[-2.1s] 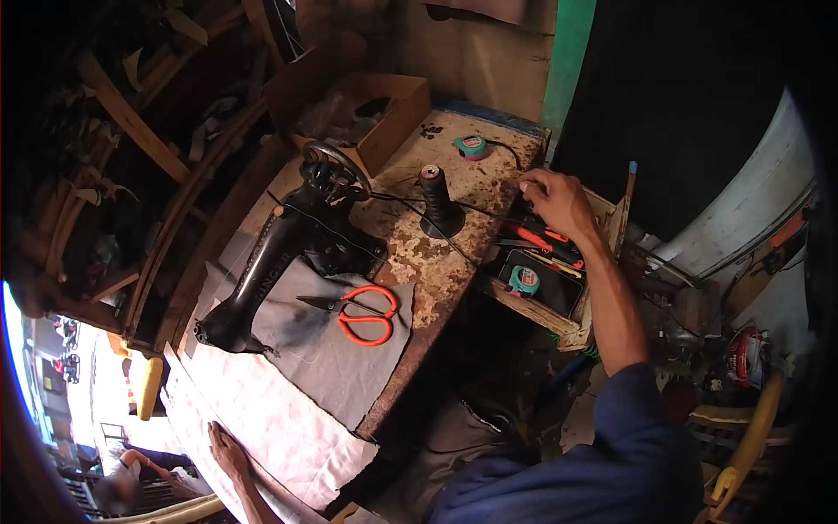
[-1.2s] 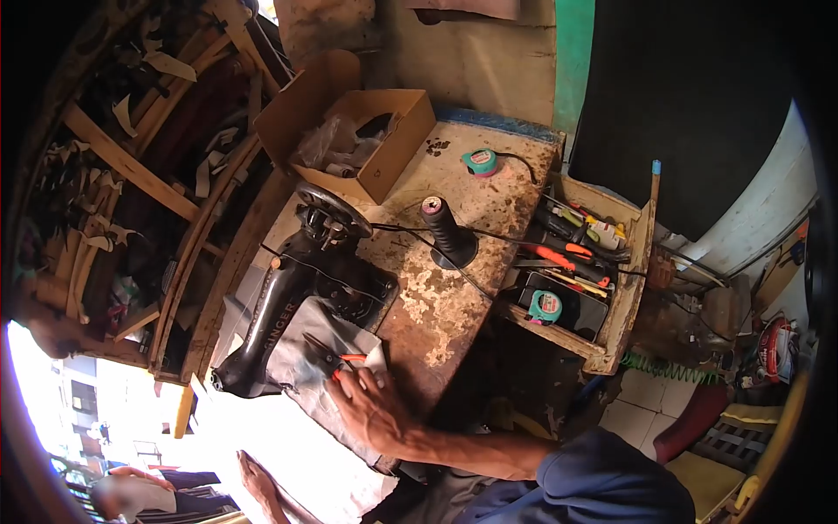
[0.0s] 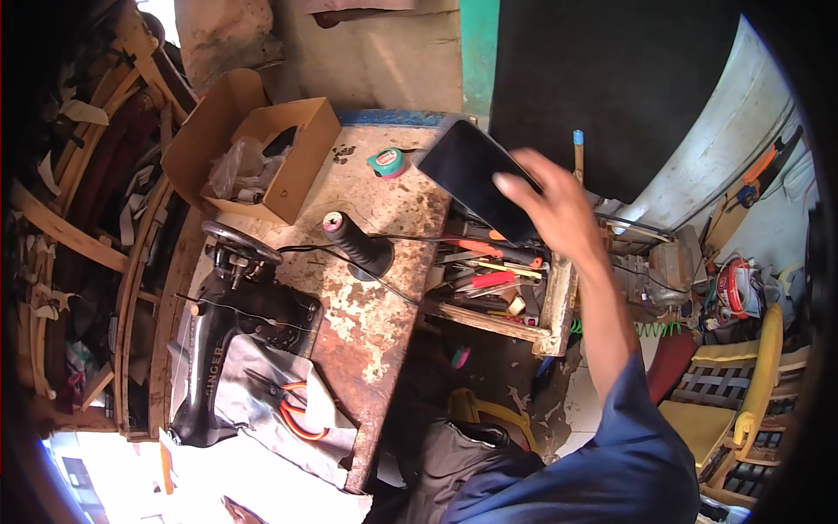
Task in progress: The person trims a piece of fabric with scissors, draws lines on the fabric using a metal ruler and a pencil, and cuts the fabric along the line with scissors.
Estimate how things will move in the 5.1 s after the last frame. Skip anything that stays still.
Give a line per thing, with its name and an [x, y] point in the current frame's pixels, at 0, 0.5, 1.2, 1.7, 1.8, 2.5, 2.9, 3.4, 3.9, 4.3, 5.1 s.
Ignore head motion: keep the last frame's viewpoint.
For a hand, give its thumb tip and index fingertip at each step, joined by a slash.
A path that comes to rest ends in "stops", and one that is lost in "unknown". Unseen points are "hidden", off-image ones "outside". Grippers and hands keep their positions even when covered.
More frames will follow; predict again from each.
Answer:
pencil: hidden hidden hidden hidden hidden hidden hidden [374, 419] [217, 512] [262, 503] outside
black smartphone: [479, 181] [376, 160] stops
left hand: [230, 499]/[220, 490] [229, 500]/[221, 492] [232, 503]/[223, 495] [229, 503]/[221, 497] [226, 502]/[220, 496] [228, 519]/[217, 514] outside [233, 503]/[221, 494] stops
right hand: [493, 183]/[496, 172] [386, 144]/[400, 141] [535, 247]/[527, 244] [592, 257]/[587, 251] [598, 270]/[593, 264] [527, 180]/[524, 179] [518, 174]/[520, 170] [360, 409]/[336, 390] [214, 518]/[216, 511] [257, 507]/[254, 499] outside

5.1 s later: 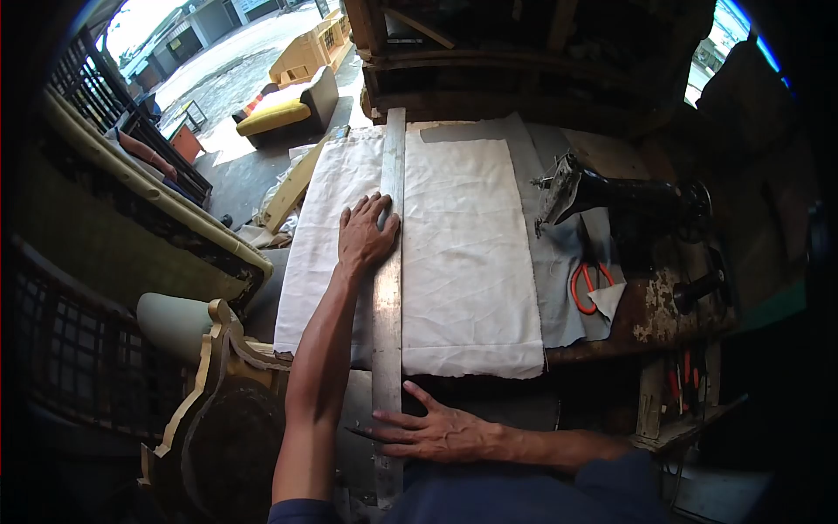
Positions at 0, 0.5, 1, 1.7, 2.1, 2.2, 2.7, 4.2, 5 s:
long metal ruler: [388, 291] [392, 293] [395, 283] [398, 280] [396, 285] [387, 284] [606, 121] [728, 291] [727, 286]
pencil: [367, 434] [384, 430] [432, 209] [411, 219] [447, 409] [467, 412] [582, 355] hidden hidden
left hand: [395, 215]/[386, 195] [396, 215]/[387, 195] [397, 218]/[390, 194] [391, 217]/[390, 192] [401, 212]/[388, 192] [407, 213]/[380, 199] [659, 44]/[652, 2] [367, 359]/[370, 354] [414, 376]/[413, 370]
right hand: [411, 438]/[386, 435] [408, 445]/[395, 443] [426, 207]/[423, 202] [401, 215]/[407, 217] [445, 425]/[437, 407] [460, 427]/[458, 408] [560, 400]/[581, 365] [735, 361]/[729, 375] [593, 278]/[613, 269]

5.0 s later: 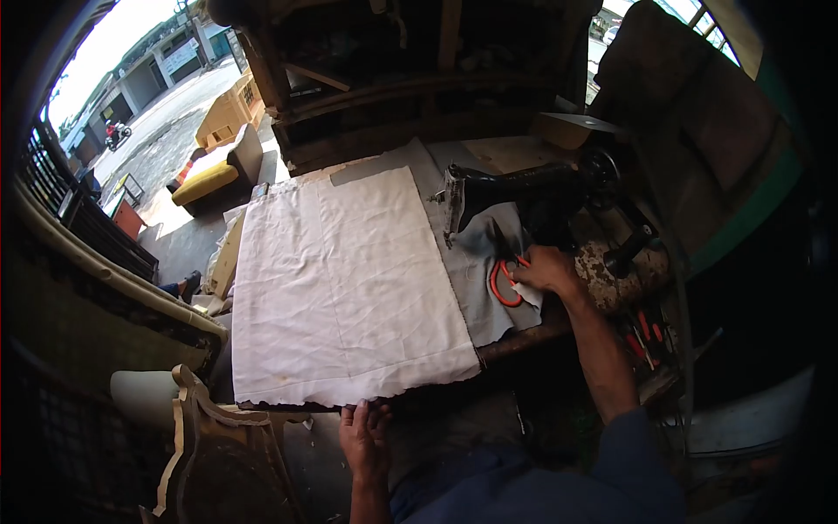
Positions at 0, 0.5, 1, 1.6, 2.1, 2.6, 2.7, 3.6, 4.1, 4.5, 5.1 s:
orange-handled scissors: [505, 269] [539, 304] [528, 346] [421, 452] [382, 427] [377, 428] [373, 415] [359, 395] [342, 372] [343, 363] [353, 357]
left hand: [361, 399]/[360, 394] [450, 377]/[445, 355] [513, 347]/[520, 323] [344, 385]/[355, 388] [348, 389]/[362, 401] [352, 393]/[364, 399] [352, 393]/[364, 398] [354, 398]/[366, 399] [357, 397]/[368, 400] [372, 406]/[349, 390] [385, 391]/[368, 372]
right hand: [513, 271]/[533, 258] [557, 307]/[562, 301] [566, 355]/[540, 350] [415, 462]/[423, 462] [372, 423]/[377, 437] [363, 425]/[375, 442] [361, 415]/[373, 435] [351, 387]/[364, 411] [335, 356]/[350, 387] [334, 341]/[348, 372] [343, 332]/[363, 370]

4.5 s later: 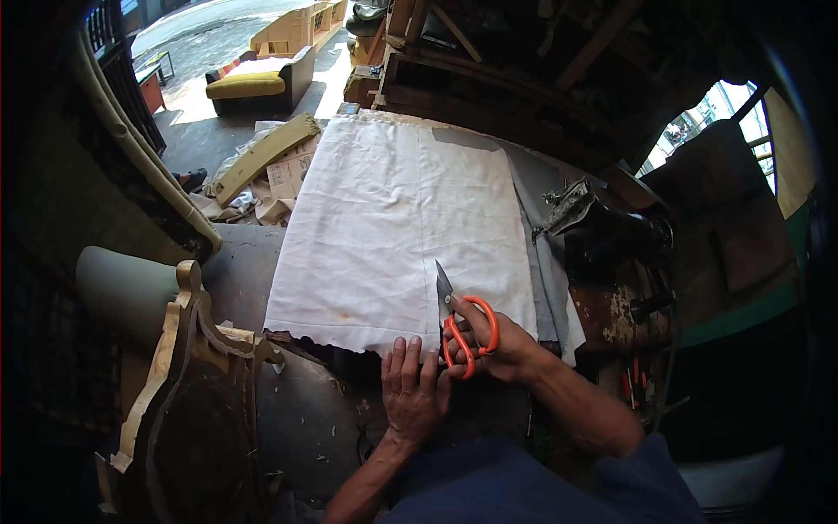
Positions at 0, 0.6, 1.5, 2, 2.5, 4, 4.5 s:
orange-handled scissors: [460, 318] [478, 315] [454, 312] [450, 307] [448, 274] [445, 211] [443, 187]
white fabric sheet: [411, 238] [410, 234] [414, 231] [411, 229] [410, 227] [411, 223] [411, 221]
left hand: [445, 370]/[432, 348] [455, 358]/[452, 334] [442, 367]/[443, 340] [439, 365]/[441, 346] [438, 368]/[447, 341] [440, 372]/[449, 349] [441, 373]/[448, 350]
right hand: [455, 292]/[448, 328] [470, 286]/[470, 331] [451, 296]/[438, 330] [446, 287]/[438, 324] [448, 249]/[438, 291] [438, 181]/[441, 219] [436, 158]/[440, 194]

